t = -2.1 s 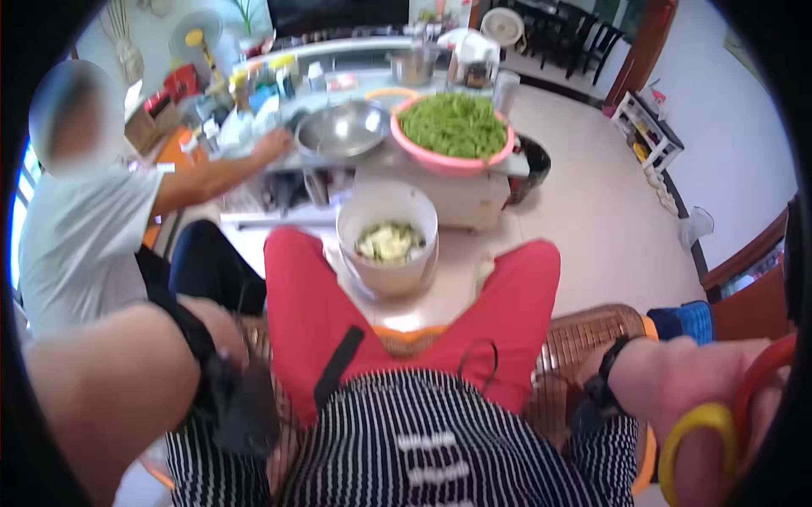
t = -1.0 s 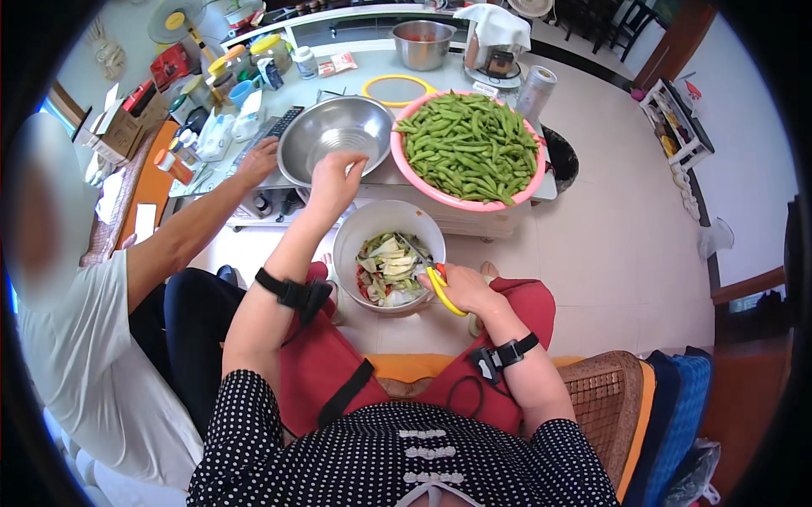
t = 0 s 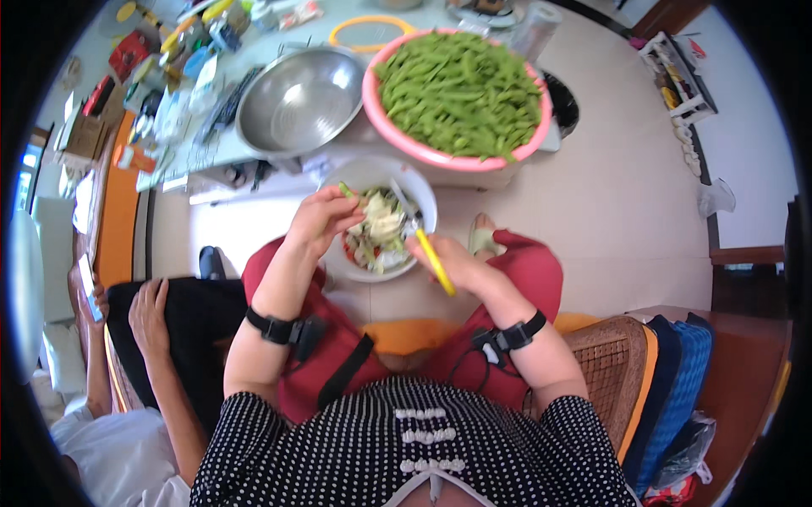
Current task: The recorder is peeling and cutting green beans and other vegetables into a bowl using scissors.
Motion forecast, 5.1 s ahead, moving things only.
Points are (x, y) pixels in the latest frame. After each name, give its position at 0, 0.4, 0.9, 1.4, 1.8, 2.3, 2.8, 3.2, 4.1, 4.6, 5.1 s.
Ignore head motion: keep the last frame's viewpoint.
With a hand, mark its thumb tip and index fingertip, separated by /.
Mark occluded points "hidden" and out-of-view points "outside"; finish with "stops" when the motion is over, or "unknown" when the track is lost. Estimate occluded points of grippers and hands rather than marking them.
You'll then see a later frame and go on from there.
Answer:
yellow and red scissors: (420, 233) (384, 235) (395, 235) (407, 232) (403, 234) (396, 232) (396, 235) (403, 232) (410, 217) (406, 227) (407, 235)
green bean pod: (345, 190) (349, 203) (336, 195) (314, 82) stops
green bean pod: hidden hidden hidden hidden hidden (357, 200) (359, 210) (296, 98) stops
green bean pod: hidden hidden hidden hidden hidden hidden hidden hidden (370, 158) (378, 205) (298, 113)
left hand: (354, 192)/(354, 185) (355, 203)/(354, 201) (347, 194)/(344, 192) (378, 108)/(375, 98) (389, 114)/(392, 97) (359, 197)/(359, 197) (372, 211)/(372, 209) (321, 104)/(307, 91) (364, 171)/(371, 155) (367, 223)/(376, 206) (309, 129)/(300, 112)
right hand: (408, 241)/(418, 255) (373, 240)/(379, 265) (383, 240)/(406, 273) (395, 240)/(414, 268) (390, 243)/(411, 264) (388, 238)/(399, 263) (385, 242)/(404, 275) (390, 240)/(407, 261) (400, 224)/(397, 246) (398, 231)/(399, 260) (397, 247)/(422, 265)

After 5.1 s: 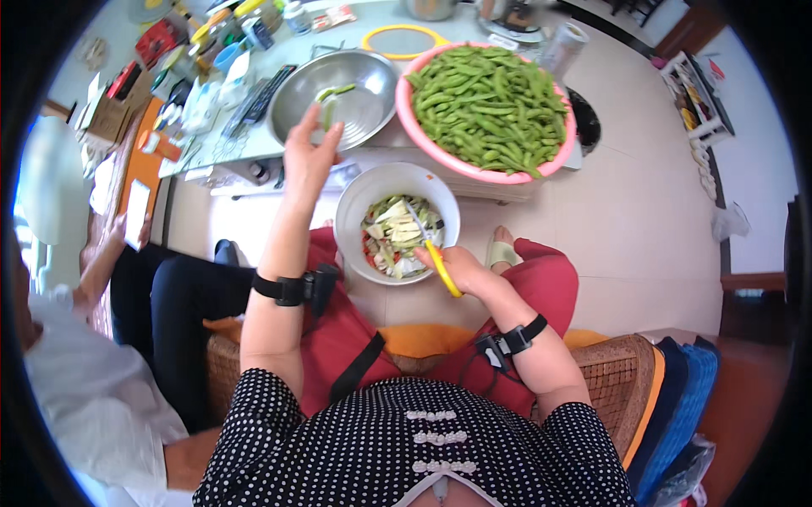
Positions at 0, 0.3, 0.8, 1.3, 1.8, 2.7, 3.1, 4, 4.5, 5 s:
yellow and red scissors: (429, 242) (421, 244) (444, 250) (443, 228) (433, 237) (425, 256) (426, 248) (423, 236) (421, 237) (393, 181)
green bean pod: (329, 115) (328, 93) (328, 93) (328, 93) (328, 93) (328, 93) (328, 93) (328, 93) (328, 93) hidden
green bean pod: hidden hidden hidden (400, 174) (406, 212) (345, 102) stops
green bean pod: hidden hidden hidden hidden hidden hidden hidden (392, 206) (327, 116) (326, 103)
left hand: (341, 131)/(333, 115) (444, 105)/(447, 95) (480, 106)/(481, 103) (382, 180)/(395, 175) (392, 214)/(405, 212) (463, 146)/(470, 141) (436, 126)/(435, 115) (397, 214)/(393, 212) (326, 124)/(321, 119) (356, 218)/(368, 220)
right hand: (419, 252)/(441, 272) (410, 255)/(436, 274) (433, 261)/(450, 270) (437, 238)/(432, 260) (426, 240)/(431, 272) (414, 271)/(445, 274) (416, 262)/(444, 268) (417, 242)/(417, 265) (417, 260)/(424, 266) (378, 217)/(376, 218)

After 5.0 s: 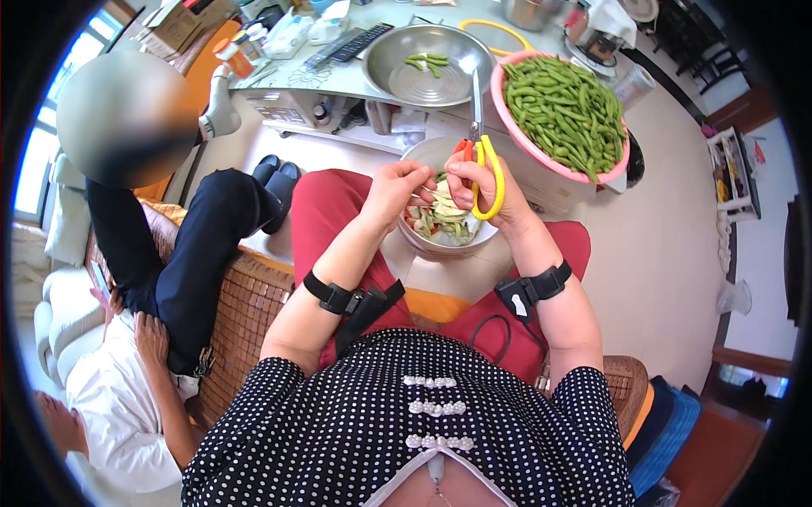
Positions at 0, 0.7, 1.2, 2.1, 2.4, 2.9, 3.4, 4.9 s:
yellow and red scissors: (477, 139) (453, 146) (470, 179) (477, 200) (484, 195) (472, 196) (467, 215) (477, 197)
green bean pod: hidden hidden hidden hidden (497, 101) (457, 173) (438, 149) hidden
left hand: (424, 168)/(432, 174) (406, 158)/(411, 174) (419, 168)/(419, 170) (510, 95)/(505, 86) (491, 104)/(493, 98) (453, 181)/(460, 173) (435, 153)/(437, 146) (460, 152)/(460, 152)
right hand: (456, 166)/(450, 168) (435, 171)/(441, 170) (452, 182)/(457, 183) (464, 214)/(469, 225) (473, 197)/(465, 218) (472, 195)/(451, 227) (459, 211)/(462, 247) (476, 195)/(459, 221)

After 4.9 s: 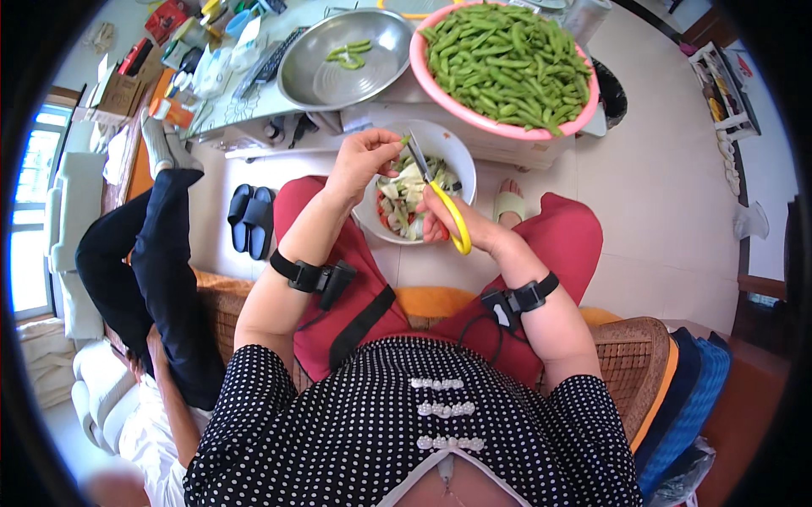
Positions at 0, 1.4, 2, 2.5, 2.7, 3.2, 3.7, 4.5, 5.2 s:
yellow and red scissors: (433, 185) (427, 196) (429, 184) (430, 209) (428, 213) (424, 208) (436, 175) (437, 207) (429, 207)
green bean pod: (402, 142) hidden (391, 72) stops
green bean pod: hidden hidden (404, 157) (393, 167) (323, 53) (320, 73) stops
green bean pod: hidden hidden hidden hidden hidden hidden (403, 130) (389, 164) hidden
left hand: (400, 143)/(402, 142) (444, 45)/(436, 36) (401, 159)/(408, 164) (392, 167)/(395, 171) (352, 63)/(324, 44) (503, 73)/(505, 63) (401, 130)/(407, 122) (386, 159)/(390, 157) (475, 53)/(483, 46)
right hand: (427, 186)/(422, 215) (412, 206)/(438, 224) (425, 187)/(417, 217) (417, 218)/(443, 235) (417, 224)/(450, 232) (415, 223)/(447, 227) (427, 182)/(427, 214) (423, 216)/(453, 231) (418, 222)/(449, 226)

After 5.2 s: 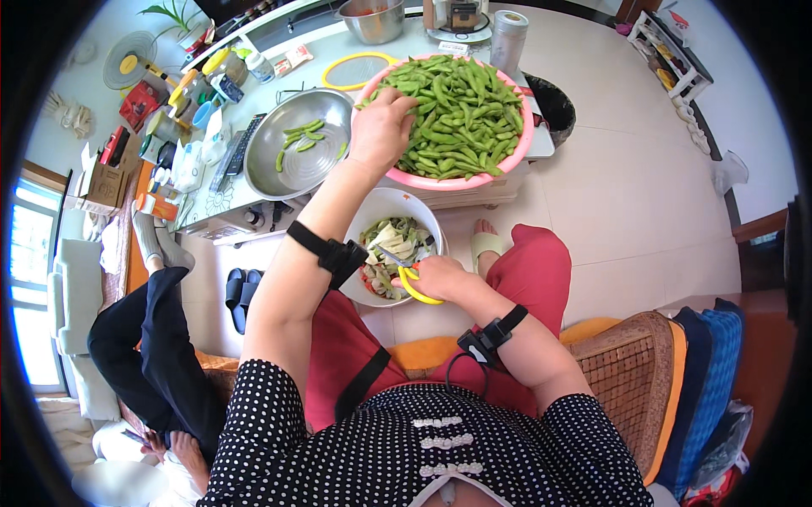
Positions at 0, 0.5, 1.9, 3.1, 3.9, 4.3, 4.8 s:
yellow and red scissors: (403, 267) (409, 239) (408, 265) (398, 257) (408, 264) (407, 265) (405, 240)
left hand: (409, 116)/(415, 107) (376, 171)/(378, 170) (434, 147)/(442, 135) (374, 241)/(379, 243) (382, 140)/(379, 131) (424, 136)/(415, 122) (360, 187)/(361, 180)
right hand: (395, 284)/(426, 281) (398, 254)/(423, 263) (401, 280)/(429, 276) (388, 266)/(401, 279) (399, 280)/(431, 281) (401, 283)/(430, 277) (394, 254)/(397, 263)

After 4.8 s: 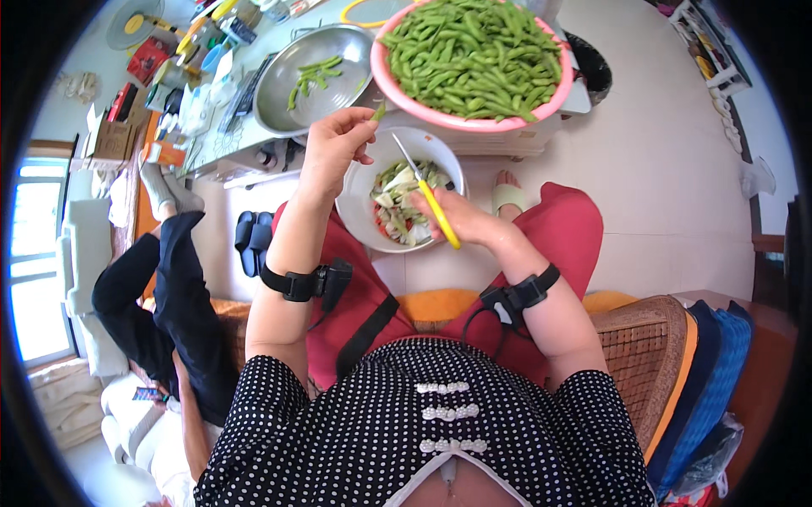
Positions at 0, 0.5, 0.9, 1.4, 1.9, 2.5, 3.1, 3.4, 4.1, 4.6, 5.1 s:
yellow and red scissors: (422, 184) (414, 191) (422, 210) (426, 207) (422, 206) (425, 169) (415, 197) (420, 214) (433, 213) (440, 205) (420, 209)
green bean pod: (378, 114) (385, 171) (370, 164) hidden hidden hidden hidden hidden hidden hidden hidden
green bean pod: hidden hidden hidden hidden hidden (374, 126) (392, 181) (399, 203) hidden hidden hidden
left hand: (375, 123)/(377, 117) (377, 178)/(385, 174) (367, 169)/(371, 166) (405, 77)/(408, 65) (442, 75)/(436, 64) (369, 140)/(369, 131) (386, 189)/(388, 179) (395, 205)/(395, 198) (215, 36)/(245, 7) (241, 390)/(243, 374) (200, 369)/(202, 340)
right hand: (410, 198)/(412, 208) (409, 200)/(415, 226) (409, 225)/(445, 237) (413, 227)/(450, 227) (411, 224)/(448, 223) (420, 177)/(416, 204) (408, 205)/(426, 233) (409, 221)/(443, 243) (418, 228)/(455, 241) (430, 221)/(456, 230) (415, 230)/(448, 226)

